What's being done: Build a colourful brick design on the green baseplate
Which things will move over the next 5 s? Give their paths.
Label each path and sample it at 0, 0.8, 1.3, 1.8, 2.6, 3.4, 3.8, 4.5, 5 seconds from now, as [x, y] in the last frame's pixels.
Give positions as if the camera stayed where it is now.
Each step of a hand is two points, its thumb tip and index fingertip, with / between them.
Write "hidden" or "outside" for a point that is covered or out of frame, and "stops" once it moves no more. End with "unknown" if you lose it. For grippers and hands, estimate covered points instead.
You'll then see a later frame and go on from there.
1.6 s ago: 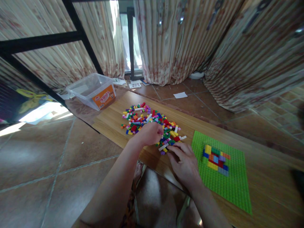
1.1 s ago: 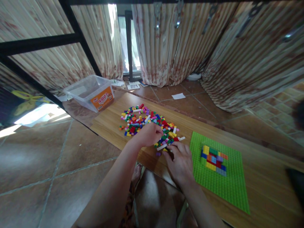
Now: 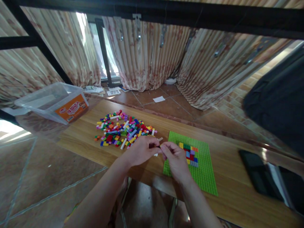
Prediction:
small black brick: hidden hidden [169, 146] [189, 149] [194, 148] [160, 150] [158, 153] [158, 153] [167, 151]
left hand: [162, 150]/[159, 153] [154, 145]/[157, 147] [170, 146]/[169, 150] [182, 150]/[180, 152] [167, 151]/[173, 149] [148, 146]/[158, 141] [132, 130]/[139, 124] [139, 131]/[144, 130] [163, 142]/[166, 145]
right hand: [162, 145]/[161, 150] [152, 154]/[149, 153] [169, 151]/[168, 145] [188, 151]/[186, 147] [196, 148]/[192, 149] [163, 155]/[159, 149] [163, 153]/[159, 150] [158, 147]/[154, 146] [164, 146]/[162, 144]

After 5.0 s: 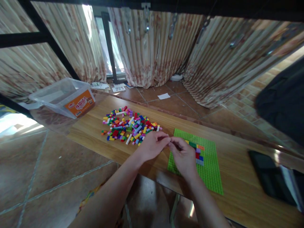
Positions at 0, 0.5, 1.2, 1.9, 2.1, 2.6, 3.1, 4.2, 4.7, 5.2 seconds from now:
small black brick: [171, 147] [181, 145] hidden hidden hidden hidden hidden [194, 147] hidden hidden
left hand: [169, 139]/[171, 142] [179, 147]/[184, 144] [194, 161]/[194, 149] [197, 163]/[194, 151] [197, 163]/[194, 151] [179, 142]/[180, 135] [161, 129]/[162, 127] [187, 157]/[189, 148] [195, 163]/[193, 151] [195, 164]/[193, 151]
right hand: [169, 143]/[167, 141] [185, 148]/[180, 145] [197, 147]/[194, 147] [198, 146]/[195, 147] [197, 146]/[195, 147] [210, 141]/[208, 141] [162, 152]/[161, 147] [198, 148]/[196, 147] stops

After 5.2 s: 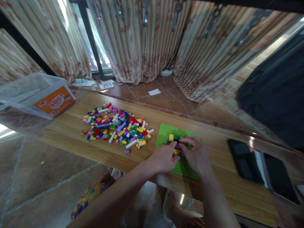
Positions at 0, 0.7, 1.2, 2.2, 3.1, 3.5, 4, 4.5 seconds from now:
small yellow brick: hidden hidden hidden [144, 143] [159, 137] [153, 144] [148, 137] hidden
left hand: [178, 157]/[177, 145] [179, 157]/[177, 146] [178, 156]/[178, 144] [134, 118]/[135, 114] [143, 127]/[145, 124] [137, 123]/[139, 120] [128, 120]/[130, 116] [123, 119]/[125, 115]
right hand: [181, 142]/[180, 142] [181, 141]/[181, 137] [182, 140]/[181, 137] [148, 147]/[146, 141] [160, 140]/[157, 136] [153, 145]/[151, 141] [151, 139]/[148, 135] [146, 137]/[143, 133]

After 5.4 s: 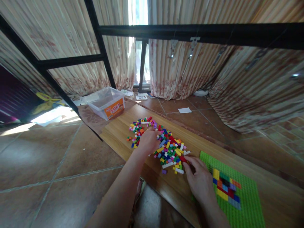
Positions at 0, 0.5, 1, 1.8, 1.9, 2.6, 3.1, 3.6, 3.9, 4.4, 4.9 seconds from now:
small light blue brick: hidden hidden hidden [203, 167] [202, 165] [236, 175] [234, 181] [226, 178] stops
left hand: [158, 141]/[162, 134] [162, 141]/[162, 139] [172, 143]/[171, 145] [194, 167]/[192, 173] [195, 166]/[192, 171] [165, 140]/[164, 140] stops
right hand: [185, 162]/[183, 158] [186, 163]/[183, 159] [189, 161]/[187, 156] [199, 164]/[193, 165] [201, 163]/[194, 164] [233, 175]/[230, 170] [231, 181]/[227, 177] [224, 179]/[219, 176] [222, 179]/[218, 175] [223, 176]/[221, 169] [223, 178]/[223, 172]

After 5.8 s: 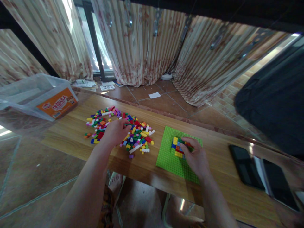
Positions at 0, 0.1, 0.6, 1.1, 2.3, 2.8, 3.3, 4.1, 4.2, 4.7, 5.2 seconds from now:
left hand: [130, 126]/[129, 126] [130, 127]/[129, 126] [165, 139]/[167, 135] [170, 148]/[171, 146] [174, 147]/[172, 143] [173, 148]/[171, 144] [172, 146]/[171, 142] [134, 150]/[133, 149] [134, 150]/[134, 148] [139, 143]/[137, 142] [138, 145]/[135, 147]
right hand: [181, 144]/[181, 140] [183, 143]/[182, 140] [185, 144]/[181, 139] [186, 148]/[181, 139] [181, 149]/[180, 139] [180, 149]/[179, 139] [187, 145]/[184, 139] [195, 143]/[192, 140] [195, 143]/[192, 140] [193, 142]/[190, 140] [192, 142]/[188, 140]

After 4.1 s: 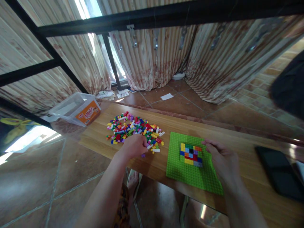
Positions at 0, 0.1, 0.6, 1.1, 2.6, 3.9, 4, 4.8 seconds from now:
long white brick: [149, 147] [149, 148] hidden hidden [183, 156] [198, 147] [194, 150] [187, 152]
left hand: [145, 149]/[145, 149] [145, 149]/[145, 148] [150, 144]/[148, 143] [149, 145]/[147, 147] [177, 153]/[181, 155] [178, 154]/[181, 156] [178, 153]/[181, 156] [178, 152]/[181, 153]
right hand: [206, 143]/[203, 141] [207, 143]/[203, 140] [205, 143]/[202, 140] [203, 142]/[200, 140] [183, 162]/[182, 150] [199, 152]/[197, 143] [196, 154]/[193, 148] [188, 153]/[189, 153]

